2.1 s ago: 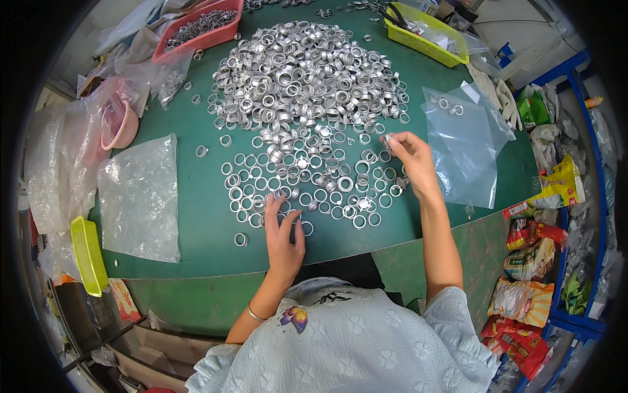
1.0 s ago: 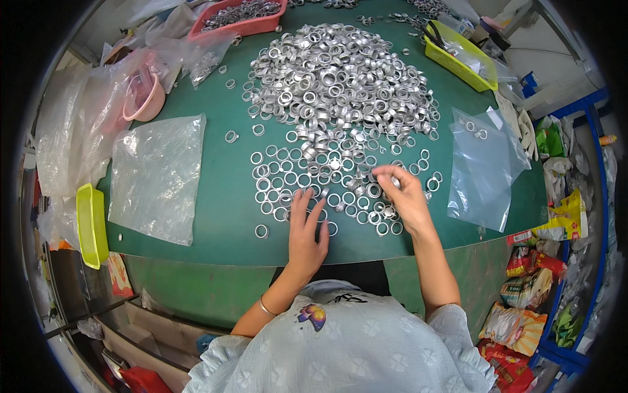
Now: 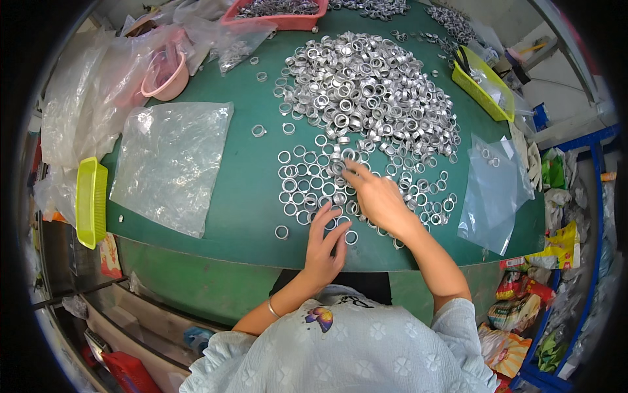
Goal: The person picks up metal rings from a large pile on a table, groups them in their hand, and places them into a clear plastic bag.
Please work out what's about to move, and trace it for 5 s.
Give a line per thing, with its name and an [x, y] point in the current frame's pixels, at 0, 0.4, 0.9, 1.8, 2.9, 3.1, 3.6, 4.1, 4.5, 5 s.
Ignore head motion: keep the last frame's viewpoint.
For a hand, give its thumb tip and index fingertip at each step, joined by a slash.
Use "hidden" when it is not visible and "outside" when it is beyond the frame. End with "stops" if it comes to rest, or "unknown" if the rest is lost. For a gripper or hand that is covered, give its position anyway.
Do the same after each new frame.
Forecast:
silver metal ring: hidden hidden hidden [347, 222] [351, 249] [349, 254] [350, 254] [348, 261] [355, 255] [355, 257]
left hand: [338, 237]/[347, 225] [287, 234]/[286, 219] [290, 232]/[291, 219] [343, 236]/[342, 226] [357, 260]/[358, 236] [353, 265]/[354, 242] [353, 264]/[357, 241] [352, 270]/[357, 249] [360, 266]/[363, 239] [355, 267]/[360, 243]
right hand: [361, 193]/[345, 178] [360, 165]/[344, 143] [332, 139]/[335, 137] [355, 225]/[356, 215] [360, 248]/[369, 252] [358, 254]/[365, 258] [359, 256]/[367, 257] [357, 264]/[366, 266] [363, 249]/[370, 252] [357, 256]/[368, 260]

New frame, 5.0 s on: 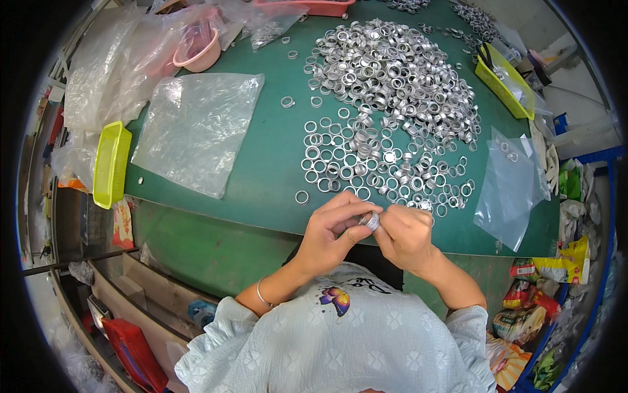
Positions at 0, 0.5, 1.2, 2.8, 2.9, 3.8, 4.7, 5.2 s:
silver metal ring: [371, 221] [352, 220] [348, 222] [374, 229] [373, 230] [381, 215] [276, 175] [345, 203]
left hand: [371, 229]/[377, 207] [333, 217]/[334, 195] [342, 227]/[348, 209] [381, 244]/[374, 213] [381, 244]/[375, 213] [377, 231]/[378, 204] [288, 186]/[276, 166] [345, 212]/[351, 192]
right hand: [373, 221]/[384, 226] [361, 221]/[367, 226] [355, 223]/[361, 222] [388, 215]/[374, 235] [389, 216]/[374, 236] [387, 209]/[373, 215] [388, 212]/[384, 206] [367, 219]/[362, 206]

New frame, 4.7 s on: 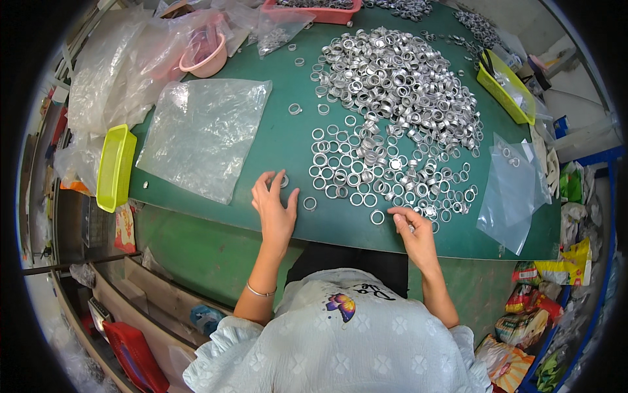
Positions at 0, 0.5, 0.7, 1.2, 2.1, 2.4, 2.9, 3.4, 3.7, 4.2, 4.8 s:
silver metal ring: [284, 181] [351, 209] [404, 221] [530, 229] [537, 228] stops
handful of metal rings: hidden hidden hidden hidden hidden hidden hidden [472, 174] [469, 180] [463, 188] [454, 199]
left hand: [295, 192]/[284, 172] [352, 218]/[359, 199] [401, 234]/[415, 202] [364, 207]/[371, 183] [403, 129]/[409, 110] [372, 151]/[384, 139] [352, 179]/[364, 157] [360, 210]/[370, 194] [411, 206]/[425, 187] [385, 197]/[393, 179] [371, 219]/[377, 200]
right hand: [394, 218]/[390, 212] [374, 225]/[369, 212] [409, 223]/[405, 215] [534, 229]/[534, 231] [436, 153]/[437, 134] [401, 189]/[394, 170] [461, 133]/[461, 131] [476, 156]/[468, 156] [432, 170]/[432, 162] [426, 162]/[429, 162] [448, 179]/[443, 180]

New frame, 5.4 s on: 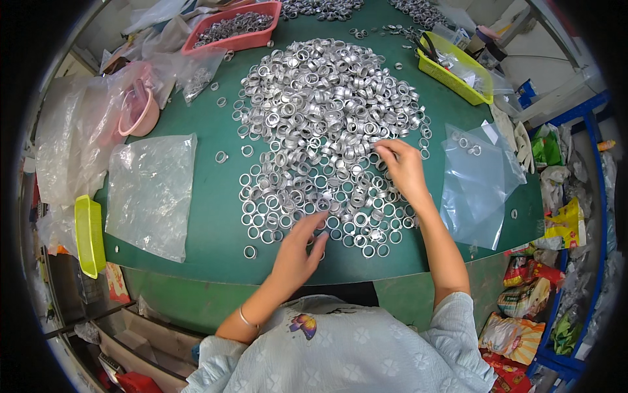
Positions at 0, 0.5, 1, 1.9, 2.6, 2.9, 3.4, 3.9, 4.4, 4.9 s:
handful of metal rings: [402, 192] [404, 171] [409, 173] [418, 176] [405, 179] [399, 193] [387, 222] [386, 229] [383, 234] [381, 237]
left hand: [323, 238]/[325, 213] [341, 171]/[346, 156] [317, 197]/[323, 179] [341, 240]/[350, 217] [346, 246]/[350, 221] [348, 249]/[353, 227] [359, 231]/[353, 193] [363, 239]/[363, 213] [359, 243]/[354, 212] [364, 245]/[361, 221]
right hand: [378, 150]/[378, 143] [397, 156]/[393, 156] [369, 150]/[376, 142] [405, 170]/[406, 168] [388, 178]/[381, 175] [384, 159]/[385, 153] [384, 205]/[372, 209] [376, 230]/[368, 224] [417, 204]/[380, 194] [417, 209]/[379, 195]

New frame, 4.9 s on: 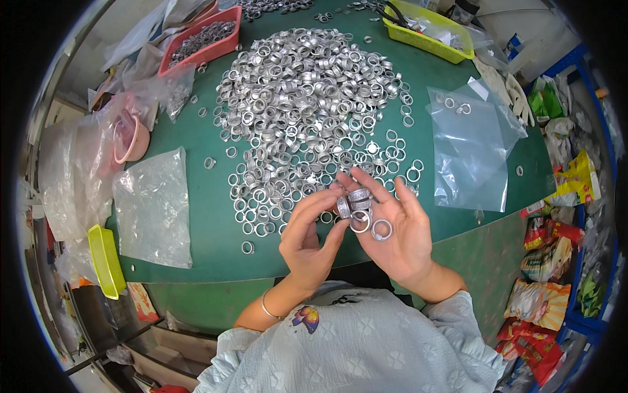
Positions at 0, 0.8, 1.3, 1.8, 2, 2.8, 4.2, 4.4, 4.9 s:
handful of metal rings: [362, 212] [359, 214] [339, 228] [337, 238] [341, 235] [437, 201] [466, 110] stops
left hand: [347, 223]/[335, 198] [358, 230]/[353, 198] [330, 203]/[353, 199] [330, 216]/[343, 218] [331, 206]/[355, 201] [446, 213]/[430, 171] [456, 177]/[464, 166] [437, 217]/[447, 193] [345, 214]/[342, 194]
right hand: [397, 178]/[353, 169] [374, 182]/[352, 183] [332, 231]/[335, 215] [391, 158]/[394, 157] [358, 213]/[355, 200] [454, 203]/[452, 187] [466, 156]/[474, 144] [448, 206]/[449, 202] [337, 158]/[331, 135]

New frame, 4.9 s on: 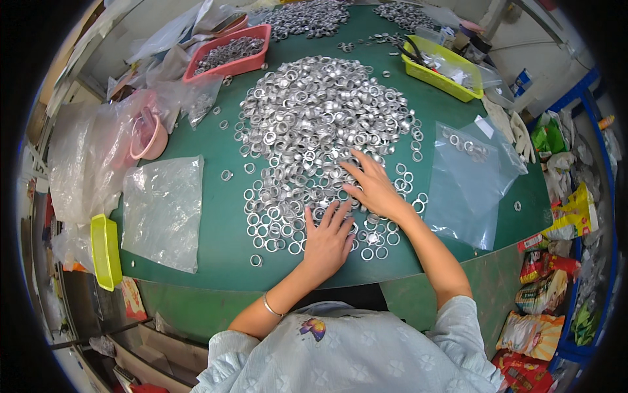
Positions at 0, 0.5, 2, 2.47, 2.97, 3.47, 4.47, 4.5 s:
left hand: [351, 238]/[350, 220] [309, 232]/[310, 222] [260, 237]/[255, 224] [257, 234]/[250, 222] [281, 197]/[276, 175] [266, 216]/[266, 203] [272, 233]/[269, 223] [271, 234]/[268, 224]
right hand: [348, 186]/[345, 164] [359, 165]/[355, 155] [309, 179]/[310, 181] [284, 193]/[276, 189] [310, 170]/[291, 161] [350, 206]/[337, 199] [372, 217]/[362, 211] [372, 214]/[363, 209]

